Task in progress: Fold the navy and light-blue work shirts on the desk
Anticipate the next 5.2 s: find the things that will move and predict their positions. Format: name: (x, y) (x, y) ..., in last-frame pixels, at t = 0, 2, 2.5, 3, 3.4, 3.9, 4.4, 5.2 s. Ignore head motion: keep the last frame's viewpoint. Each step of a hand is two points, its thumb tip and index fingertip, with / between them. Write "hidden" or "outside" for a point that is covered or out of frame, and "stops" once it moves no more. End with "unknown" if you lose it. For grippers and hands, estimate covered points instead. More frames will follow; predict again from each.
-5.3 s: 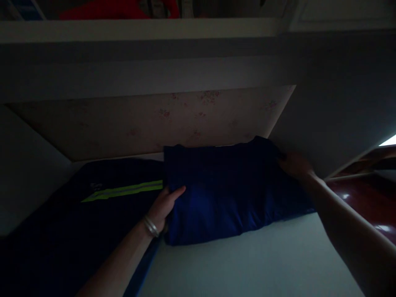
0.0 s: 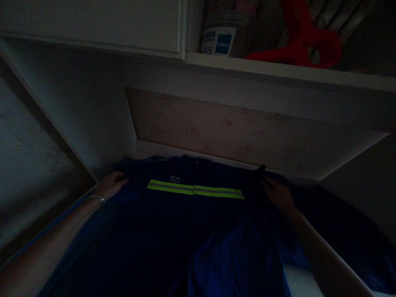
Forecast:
navy work shirt with wide reflective stripe: (189, 239) hidden hidden (191, 246) (191, 248) (204, 266) (220, 230) (293, 225)

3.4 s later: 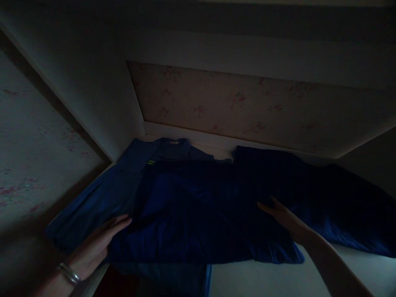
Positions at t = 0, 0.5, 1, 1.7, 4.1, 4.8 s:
navy work shirt with wide reflective stripe: (204, 214) (218, 228) (233, 202) (305, 199) (319, 204) (319, 204)
light-blue work shirt with thin stripes: (111, 194) (111, 194) (111, 194) (111, 194) (198, 226) (192, 218)
left hand: (129, 221)/(131, 218) (141, 215)/(145, 227) unknown
right hand: (259, 203)/(261, 196) (267, 200)/(274, 191) (309, 180)/(307, 165) (338, 177)/(338, 171) (280, 175)/(296, 172) (234, 185)/(234, 177)

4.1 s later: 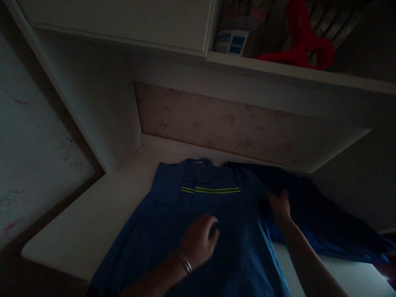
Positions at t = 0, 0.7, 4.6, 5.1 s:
light-blue work shirt with thin stripes: (198, 235) (187, 232) (194, 244) (187, 248)
left hand: (216, 232)/(218, 224) (111, 183)/(110, 179) outside unknown
right hand: (267, 187)/(279, 184) (228, 196)/(227, 189) unknown

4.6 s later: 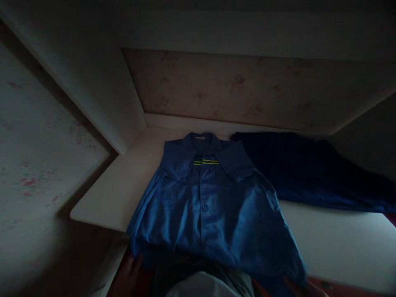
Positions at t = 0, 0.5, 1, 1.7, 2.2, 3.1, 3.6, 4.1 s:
light-blue work shirt with thin stripes: (207, 206) (201, 208) (192, 212) (189, 194) (192, 181) (301, 176) stops

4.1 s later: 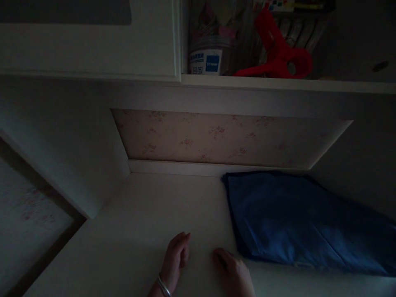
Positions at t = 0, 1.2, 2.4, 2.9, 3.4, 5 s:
light-blue work shirt with thin stripes: (303, 223) (303, 223) (301, 216) (247, 194) (172, 285) (160, 256)
left hand: (190, 233)/(183, 250) (192, 235)/(184, 248) (246, 210)/(241, 208) (191, 160)/(190, 159) outside (138, 198)/(137, 191)

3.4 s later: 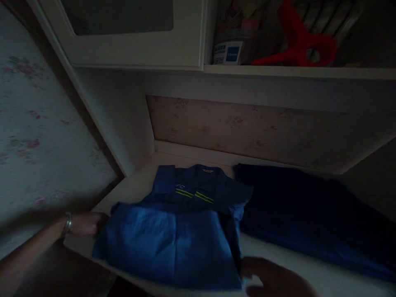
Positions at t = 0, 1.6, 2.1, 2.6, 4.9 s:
navy work shirt with wide reflective stripe: (306, 210) (306, 210) (306, 210) (306, 210) (317, 295)
light-blue work shirt with thin stripes: (179, 227) (172, 212) stops
left hand: (108, 221)/(112, 220) (160, 169)/(159, 164) (137, 227)/(140, 217) (142, 215)/(143, 214) outside
right hand: (250, 288)/(241, 278) (175, 279)/(173, 282) (205, 210)/(203, 203) (218, 187)/(223, 185) outside

